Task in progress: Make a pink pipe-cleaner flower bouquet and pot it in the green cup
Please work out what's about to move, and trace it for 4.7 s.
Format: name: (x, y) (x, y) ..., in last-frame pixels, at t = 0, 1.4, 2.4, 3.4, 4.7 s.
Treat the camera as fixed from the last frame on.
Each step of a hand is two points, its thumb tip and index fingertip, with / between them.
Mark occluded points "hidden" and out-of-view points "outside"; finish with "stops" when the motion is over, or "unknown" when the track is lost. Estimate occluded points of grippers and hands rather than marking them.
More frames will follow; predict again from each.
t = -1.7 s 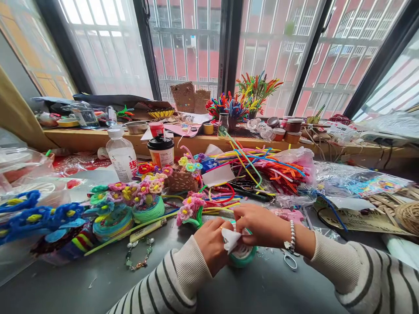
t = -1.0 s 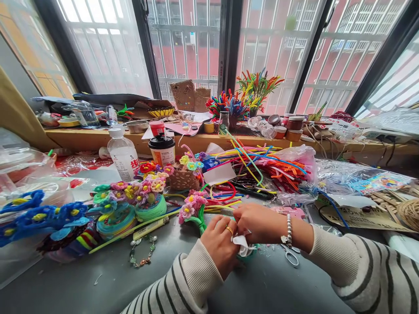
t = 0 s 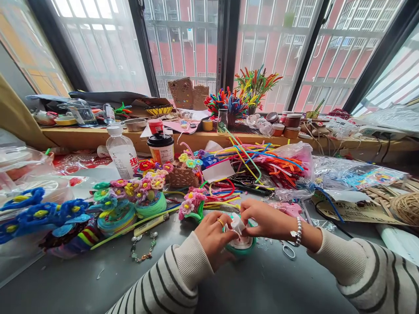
left hand: (233, 260)/(241, 236) (239, 253)/(241, 231) (232, 256)/(242, 231) (232, 253)/(242, 233) (225, 254)/(241, 228)
right hand: (242, 234)/(244, 233) (237, 231)/(240, 232) (240, 228)/(240, 227) (239, 230)/(241, 231) (253, 245)/(239, 237)

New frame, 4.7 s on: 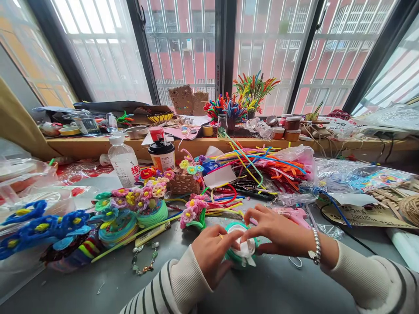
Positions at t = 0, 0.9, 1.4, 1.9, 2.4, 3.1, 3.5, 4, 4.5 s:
left hand: (229, 264)/(244, 235) (236, 262)/(242, 239) (237, 263)/(241, 235) (237, 265)/(242, 226) (246, 268)/(238, 222) (249, 270)/(247, 223) (248, 269)/(253, 227) (243, 266)/(243, 231) (245, 272)/(244, 233)
right hand: (257, 253)/(243, 245) (243, 245)/(244, 242) (245, 242)/(246, 243) (246, 240)/(242, 239) (239, 225)/(253, 236) (247, 232)/(245, 231) (248, 228)/(243, 227) (252, 255)/(246, 238) (252, 269)/(237, 246)

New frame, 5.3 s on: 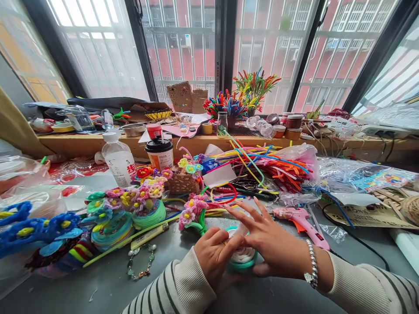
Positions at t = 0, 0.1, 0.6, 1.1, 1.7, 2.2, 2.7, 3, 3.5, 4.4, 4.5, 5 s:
green pipe-cleaner cup: (242, 257) (241, 258) (241, 258) (245, 259) (240, 264) (238, 262) (240, 265) (244, 259) (240, 257) (240, 264) (239, 264) (236, 265)
large black-handled scissors: (249, 189) (249, 189) (249, 189) (249, 189) (249, 189) (249, 189) (249, 189) (249, 189) (249, 189) (249, 189) (249, 189) (319, 218)
left hand: (250, 279)/(246, 240) (250, 282)/(245, 239) (252, 285)/(244, 240) (253, 284)/(246, 240) (238, 265)/(236, 238) (233, 244)/(228, 220) (232, 248)/(232, 234) (252, 284)/(246, 259) (242, 274)/(244, 261) (232, 246)/(233, 235) (236, 239)/(234, 223) (237, 229)/(237, 228)
right hand: (254, 276)/(230, 244) (256, 275)/(230, 244) (253, 275)/(238, 254) (255, 248)/(252, 236) (284, 231)/(282, 232) (298, 255)/(296, 253) (267, 210)/(266, 215) (243, 186)/(243, 182) unknown

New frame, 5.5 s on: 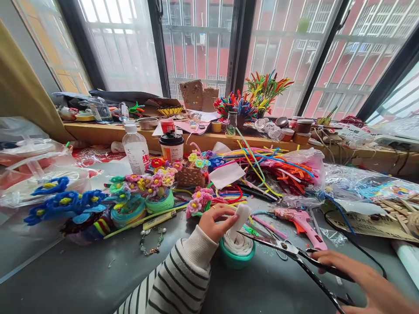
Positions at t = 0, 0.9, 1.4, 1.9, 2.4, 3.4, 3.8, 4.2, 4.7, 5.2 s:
green pipe-cleaner cup: (238, 250) (238, 250) (238, 250) (238, 250) (238, 250) (244, 249) (244, 245) (244, 243) (244, 245) (243, 246)
coiled white foam strip: (238, 239) (239, 242) (237, 243) (237, 241) (237, 241) (246, 244) (242, 237) (244, 238) stops
small white foam offcut: hidden hidden hidden (242, 209) (238, 208) (231, 207) stops
large black-handled scissors: (293, 253) (282, 249) (278, 250) (281, 252) (273, 216) (252, 194) stops
left hand: (239, 218)/(239, 218) (244, 219)/(245, 220) (245, 219)/(246, 221) (238, 211)/(239, 211) (224, 196)/(227, 189) (242, 262)/(242, 248) (249, 258)/(247, 244) (249, 257)/(246, 247) (243, 253)/(243, 247) (235, 255)/(242, 247)
right hand: (341, 307)/(316, 262) (312, 294)/(302, 265) (310, 294)/(300, 266) (311, 285)/(305, 270) (279, 230)/(286, 225) (237, 231)/(235, 230) (238, 235)/(239, 234) (235, 233)/(238, 231) (239, 233)/(238, 231) (239, 232)/(238, 232)

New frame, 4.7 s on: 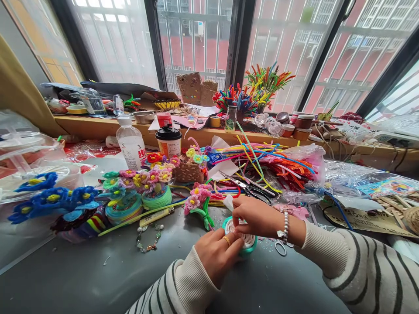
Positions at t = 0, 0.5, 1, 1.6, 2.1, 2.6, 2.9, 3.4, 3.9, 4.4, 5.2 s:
green pipe-cleaner cup: (243, 242) (242, 243) (239, 244) (235, 244) (236, 245) (234, 246) (233, 247) (234, 246) (235, 243) (240, 241) (239, 242)
coiled white foam strip: (244, 237) (243, 238) (239, 238) (235, 238) (235, 240) (234, 241) (232, 243) (234, 242) (235, 240) (241, 242) (240, 237)
left hand: (242, 249)/(242, 244) (233, 252)/(241, 243) (224, 252)/(235, 246) (218, 258)/(236, 244) (229, 261)/(234, 244) (228, 261)/(234, 242) (228, 261)/(234, 244) (228, 262)/(233, 244) (230, 266)/(231, 229) (228, 259)/(231, 220) (243, 264)/(242, 234)
right hand: (238, 230)/(237, 228) (238, 229)/(237, 228) (252, 225)/(234, 231) (253, 248)/(242, 244) (236, 237)/(237, 243) (239, 243)/(232, 245) (234, 243)/(233, 245) (238, 240)/(233, 245) (250, 242)/(237, 242) (249, 230)/(245, 221) (242, 224)/(244, 230)

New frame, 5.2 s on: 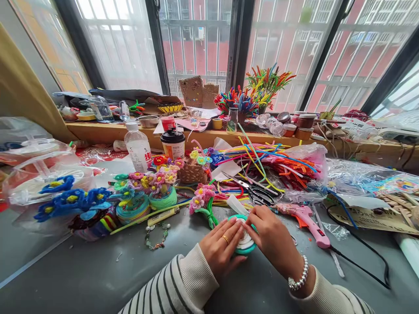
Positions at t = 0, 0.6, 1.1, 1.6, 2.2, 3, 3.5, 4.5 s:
pink pipe-cleaner flower bouquet: (202, 199) (204, 199) (230, 187) (235, 184) (246, 198) (257, 205) (252, 207) (249, 215)
left hand: (247, 261)/(246, 232) (215, 213)/(208, 220) (228, 203)/(219, 198) (240, 205)/(230, 197) (247, 221)/(240, 210) (243, 254)/(239, 241) stops
right hand: (246, 222)/(247, 228) (246, 219)/(244, 224) (233, 205)/(232, 198) (246, 194)/(243, 191) (245, 222)/(242, 209) (246, 227)/(245, 215) (244, 227)/(244, 215) (246, 234)/(243, 221)

